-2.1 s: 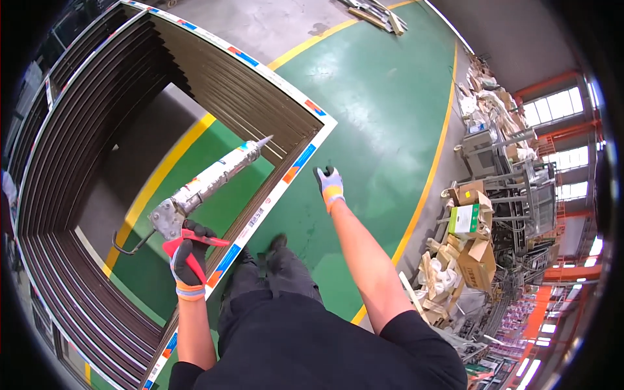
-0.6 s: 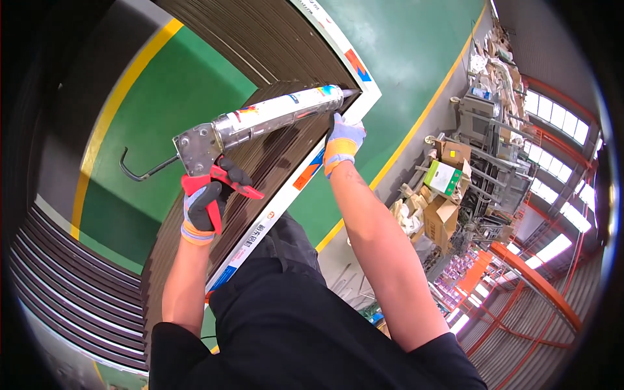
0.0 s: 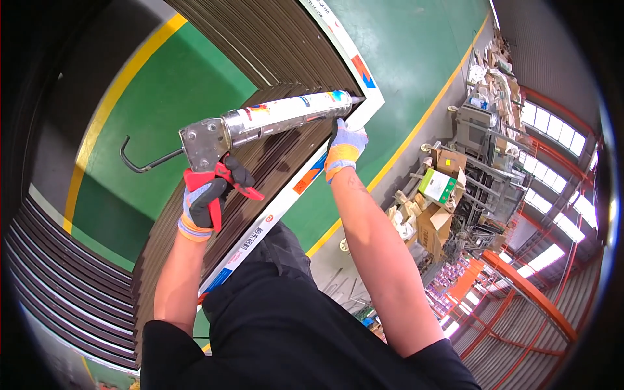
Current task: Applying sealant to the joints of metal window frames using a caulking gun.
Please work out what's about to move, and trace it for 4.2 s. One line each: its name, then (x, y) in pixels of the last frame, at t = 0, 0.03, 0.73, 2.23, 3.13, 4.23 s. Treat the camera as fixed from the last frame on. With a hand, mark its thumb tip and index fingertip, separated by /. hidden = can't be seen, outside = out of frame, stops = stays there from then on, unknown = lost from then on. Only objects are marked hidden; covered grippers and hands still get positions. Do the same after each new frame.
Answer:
caulking gun with red handle: (244, 125) (245, 123) (267, 98) (247, 85) (264, 86) (255, 93)
left hand: (228, 175)/(238, 155) (226, 178)/(236, 157) (247, 151)/(255, 133) (226, 137)/(239, 111) (248, 130)/(260, 115) (242, 138)/(252, 127)
right hand: (342, 115)/(350, 120) (341, 115)/(349, 121) (347, 106)/(353, 110) (361, 95)/(372, 105) (360, 100)/(369, 106) (354, 104)/(363, 110)

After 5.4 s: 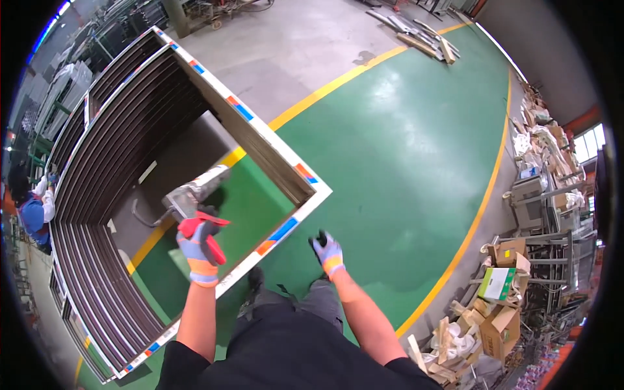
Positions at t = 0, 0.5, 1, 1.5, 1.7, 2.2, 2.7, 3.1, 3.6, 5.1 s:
caulking gun with red handle: (193, 193) (218, 127) (293, 36) (247, 25) (216, 33) (155, 66) (154, 77) stops
left hand: (204, 225)/(202, 217) (252, 153)/(243, 139) (310, 53)/(307, 57) (269, 35)/(267, 33) (240, 39)/(236, 39) (176, 65)/(178, 65) (174, 68)/(168, 76) (173, 62)/(169, 74) (162, 70)/(164, 80) (159, 71)/(162, 76)
right hand: (315, 241)/(325, 236) (434, 318)/(429, 322) (411, 223)/(409, 227) (414, 134)/(413, 138) (387, 82)/(387, 86) (311, 64)/(313, 68) (222, 49)/(225, 49) (160, 57)/(167, 53) (170, 50)/(173, 46) (167, 47)/(171, 43)

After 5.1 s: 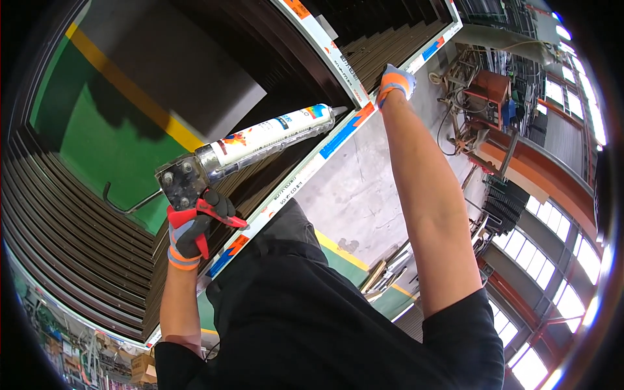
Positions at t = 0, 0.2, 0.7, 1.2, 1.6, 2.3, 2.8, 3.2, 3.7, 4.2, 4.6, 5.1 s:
caulking gun with red handle: (219, 158) (219, 158) (219, 156) (215, 157) (210, 153) (199, 156) (216, 146) (220, 146) stops
left hand: (205, 224)/(212, 195) (204, 225)/(210, 194) (209, 223)/(212, 195) (205, 226)/(210, 197) (200, 222)/(204, 191) (180, 211)/(201, 185) (199, 199)/(221, 177) (205, 199)/(226, 177) (207, 199)/(228, 170) (209, 198)/(229, 175) stops
right hand: (388, 69)/(398, 75) (388, 69)/(397, 75) (387, 67)/(397, 74) (387, 68)/(397, 74) (387, 70)/(396, 75) (402, 67)/(397, 70) stops

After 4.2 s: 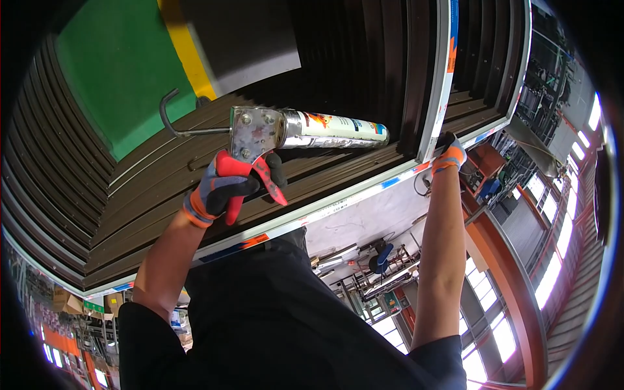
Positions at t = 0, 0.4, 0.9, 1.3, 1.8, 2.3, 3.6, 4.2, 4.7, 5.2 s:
caulking gun with red handle: (290, 129) (289, 127) (288, 126) (286, 126) (288, 124) (291, 124) (375, 289) (434, 245) (475, 218) (518, 167)
left hand: (250, 187)/(273, 161) (253, 184)/(273, 161) (252, 182)/(271, 163) (251, 184)/(266, 163) (252, 188)/(266, 169) (253, 188)/(267, 169) (341, 306)/(343, 294) (411, 257)/(424, 249) (463, 240)/(474, 233) (504, 204)/(517, 192)
right hand: (448, 131)/(445, 131) (447, 131)/(444, 130) (448, 130)/(444, 130) (447, 130)/(444, 130) (447, 130)/(443, 130) (445, 128)/(443, 129) (355, 175)/(350, 169) (403, 264)/(418, 243) (452, 222)/(452, 206) (493, 181)/(494, 173)

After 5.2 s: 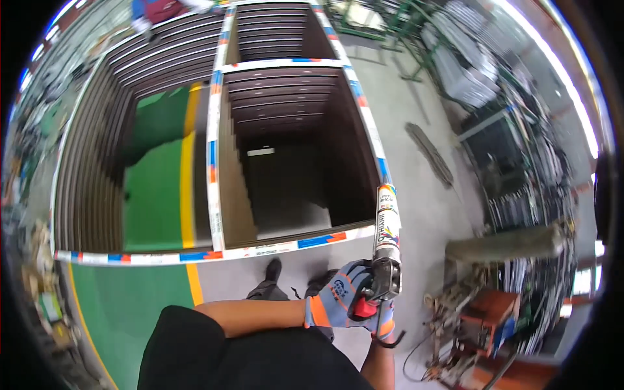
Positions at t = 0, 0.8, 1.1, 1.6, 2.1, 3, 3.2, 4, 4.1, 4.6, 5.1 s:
caulking gun with red handle: (387, 255) (372, 188) (371, 196) (348, 186) (311, 204) (305, 210) (309, 208) (307, 205) (305, 201) (316, 195) (300, 200)
left hand: (373, 311)/(384, 281) (347, 232)/(346, 193) (218, 147)/(195, 145) (216, 148)/(201, 156) (214, 146)/(200, 155) (217, 144)/(203, 153) (217, 144)/(203, 153) (215, 145)/(202, 153) (215, 145)/(201, 153) (209, 150)/(195, 158) (206, 148)/(197, 155)
right hand: (365, 294)/(364, 284) (383, 236)/(379, 238) (388, 236)/(379, 225) (381, 199)/(364, 188) (349, 204)/(327, 203) (341, 210)/(323, 213) (342, 210)/(326, 214) (339, 209)/(325, 210) (338, 203)/(323, 205) (350, 196)/(332, 196) (334, 200)/(322, 207)

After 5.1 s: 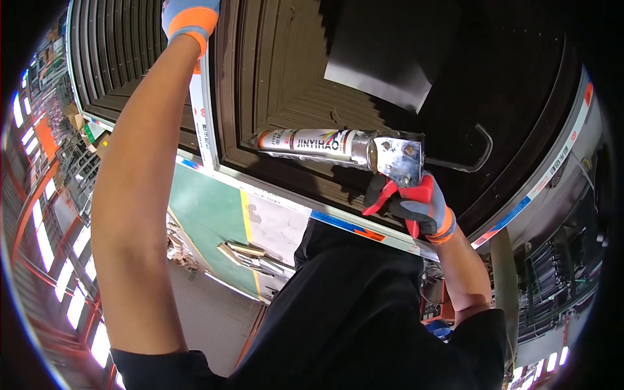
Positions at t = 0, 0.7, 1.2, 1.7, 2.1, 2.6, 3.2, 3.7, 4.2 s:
caulking gun with red handle: (361, 149) (347, 136) (348, 139) (344, 142) (349, 145) (340, 145) hidden hidden hidden
right hand: (403, 211)/(385, 187) (386, 189)/(372, 175) (389, 194)/(375, 174) (384, 194)/(368, 173) (385, 200)/(373, 179) (375, 200)/(369, 190) (463, 24)/outside outside outside

